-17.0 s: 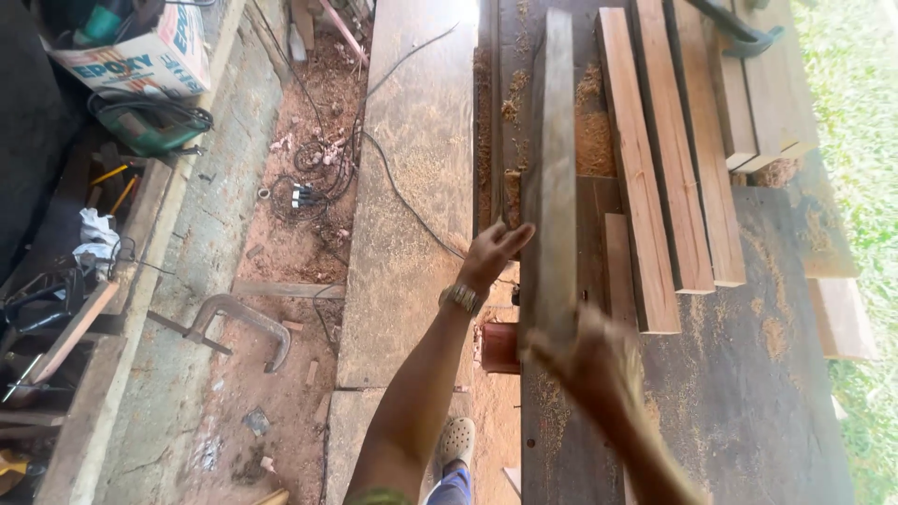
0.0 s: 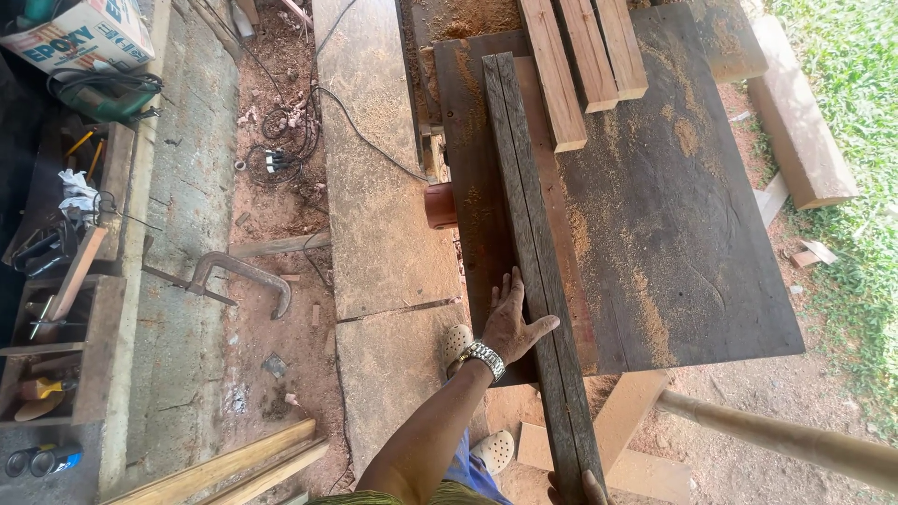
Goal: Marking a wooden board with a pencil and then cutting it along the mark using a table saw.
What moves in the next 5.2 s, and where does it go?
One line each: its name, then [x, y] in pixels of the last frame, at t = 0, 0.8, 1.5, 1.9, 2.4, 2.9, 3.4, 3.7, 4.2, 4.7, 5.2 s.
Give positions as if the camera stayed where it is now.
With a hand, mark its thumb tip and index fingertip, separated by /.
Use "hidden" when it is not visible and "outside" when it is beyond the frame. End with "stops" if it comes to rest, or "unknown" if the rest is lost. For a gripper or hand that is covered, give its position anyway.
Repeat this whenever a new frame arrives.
long dark weathered wooden beam: [539, 274] [535, 254] [529, 234] [524, 219] [520, 203] [511, 188] [516, 185] [515, 178] [512, 167] [507, 150] [504, 138]
left hand: [559, 320]/[513, 269] [553, 298]/[508, 250] [547, 276]/[504, 232] [541, 261]/[499, 219] [540, 245]/[499, 204] [535, 245]/[493, 207] [555, 340]/[514, 282] [554, 334]/[512, 276] [549, 317]/[507, 262] [544, 299]/[503, 247] [540, 285]/[500, 234]

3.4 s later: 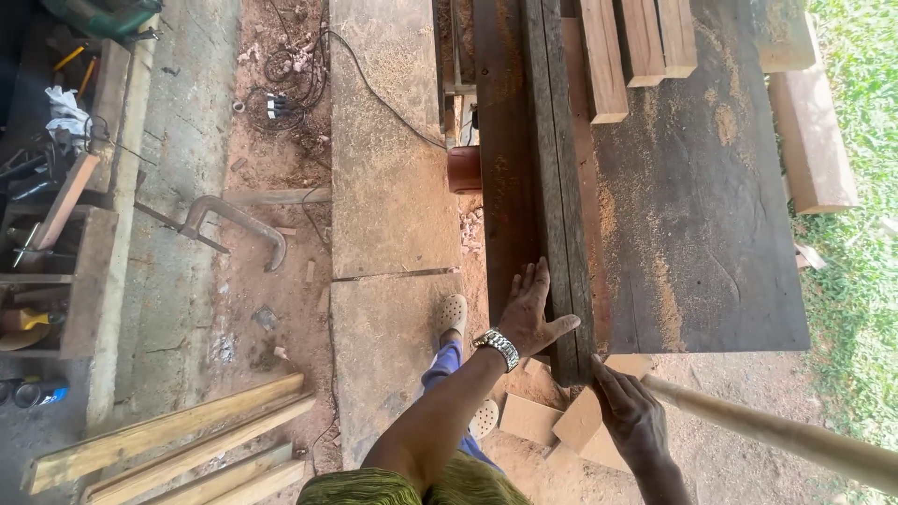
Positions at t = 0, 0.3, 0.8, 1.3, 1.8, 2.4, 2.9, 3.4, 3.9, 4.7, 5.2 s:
long dark weathered wooden beam: [556, 157] [556, 150] [554, 137] [550, 118] [548, 106] [546, 92] [543, 83] [544, 73] [540, 64] [541, 57] [539, 49]
left hand: [578, 322]/[540, 259] [578, 315]/[539, 253] [575, 298]/[535, 238] [570, 279]/[531, 222] [568, 264]/[529, 208] [567, 245]/[528, 193] [566, 229]/[528, 176] [562, 211]/[527, 163] [551, 196]/[528, 163] [545, 215]/[532, 188] [542, 197]/[530, 170]
right hand: [592, 386]/[593, 357] [593, 380]/[593, 353] [588, 365]/[589, 335] [585, 345]/[585, 320] [581, 329]/[581, 302] [582, 307]/[579, 281] [579, 288]/[577, 264] [579, 271]/[577, 250] [575, 253]/[576, 232] [571, 227]/[574, 209] [568, 206]/[570, 186]

